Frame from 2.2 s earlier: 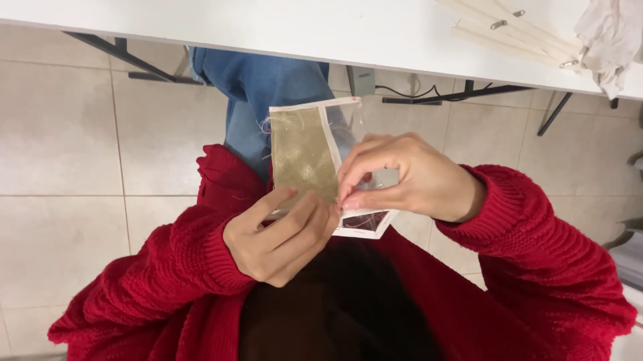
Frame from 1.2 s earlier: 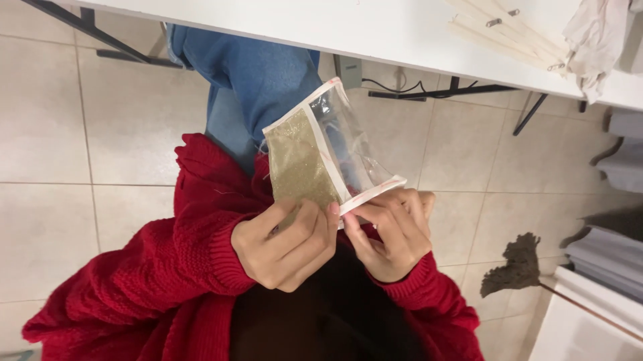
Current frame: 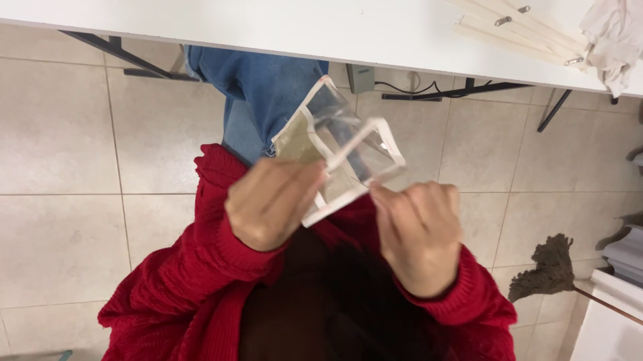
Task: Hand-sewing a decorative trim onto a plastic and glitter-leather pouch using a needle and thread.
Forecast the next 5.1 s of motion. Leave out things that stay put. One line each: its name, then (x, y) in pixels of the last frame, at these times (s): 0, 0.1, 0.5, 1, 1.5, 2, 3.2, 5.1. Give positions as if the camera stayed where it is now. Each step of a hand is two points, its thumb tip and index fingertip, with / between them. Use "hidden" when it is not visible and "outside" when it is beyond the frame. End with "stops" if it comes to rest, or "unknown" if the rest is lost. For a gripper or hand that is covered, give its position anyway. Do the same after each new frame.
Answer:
clear plastic and gold glitter pouch: (335, 155) (334, 156) (332, 192) (329, 185) (329, 181) (331, 180) (334, 171) (321, 175)
sewing needle with pink thread: hidden (373, 194) hidden hidden hidden (338, 171) hidden hidden
left hand: (319, 168)/(319, 167) (321, 171)/(320, 164) (325, 183)/(322, 164) (318, 174)/(317, 166) (315, 169)/(313, 164) (316, 168)/(316, 160) (327, 191)/(334, 189) (329, 228)/(331, 219)
right hand: (376, 190)/(372, 187) (380, 189)/(381, 187) (347, 167)/(361, 177) (342, 161)/(349, 166) (357, 159)/(358, 158) (361, 175)/(355, 174) (413, 185)/(418, 172) unknown

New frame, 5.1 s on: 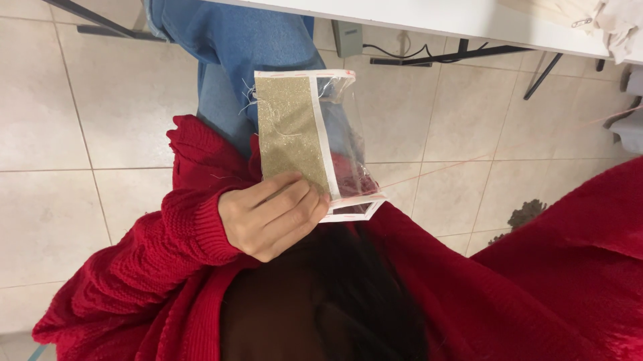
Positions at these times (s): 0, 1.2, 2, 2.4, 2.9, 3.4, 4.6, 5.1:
clear plastic and gold glitter pouch: (313, 145) (324, 188) (334, 199) (336, 201) (330, 190) (333, 196) (331, 193) (337, 157)
left hand: (323, 205)/(324, 194) (305, 166)/(311, 149) (308, 186)/(312, 177) (318, 208)/(325, 209) (319, 208)/(325, 207) (327, 195)/(328, 191) (323, 176)/(320, 166) (310, 147)/(308, 147)

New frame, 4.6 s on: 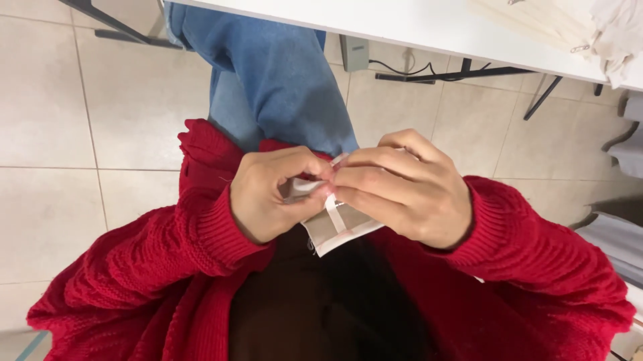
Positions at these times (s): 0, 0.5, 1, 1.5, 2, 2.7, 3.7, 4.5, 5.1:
clear plastic and gold glitter pouch: (337, 209) (343, 172) (341, 167) (347, 194) (343, 188) (348, 183) (347, 182) (344, 184) (369, 208)
left hand: (328, 191)/(326, 181) (316, 162)/(314, 162) (313, 150)/(309, 149) (335, 176)/(333, 170) (311, 176)/(312, 171) (319, 174)/(318, 171) (321, 174)/(321, 171) (323, 170)/(323, 169) (335, 189)/(341, 189)

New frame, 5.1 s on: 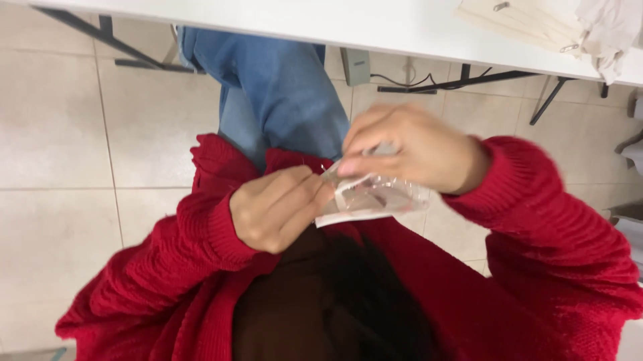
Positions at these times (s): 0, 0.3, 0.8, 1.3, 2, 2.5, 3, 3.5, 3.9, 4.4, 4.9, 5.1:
clear plastic and gold glitter pouch: (357, 196) (355, 200) (358, 193) (354, 192) (345, 193) (333, 195) (344, 201) (333, 194) (337, 199) (336, 198) (329, 195) (328, 195)
sewing needle with pink thread: hidden (333, 190) hidden hidden hidden hidden hidden (334, 190) (336, 191) (337, 195) (337, 213) (335, 214)
left hand: (324, 180)/(329, 178) (324, 183)/(331, 185) (320, 186)/(326, 183) (316, 193)/(321, 192) (319, 177)/(320, 175) (306, 178)/(307, 172) (314, 189)/(315, 184) (311, 197)/(315, 187) (319, 199)/(321, 196) (319, 201)/(323, 194) (317, 220)/(322, 214) (317, 220)/(323, 212)
right hand: (349, 170)/(347, 170) (334, 193)/(335, 182) (557, 27)/(542, 9) unknown

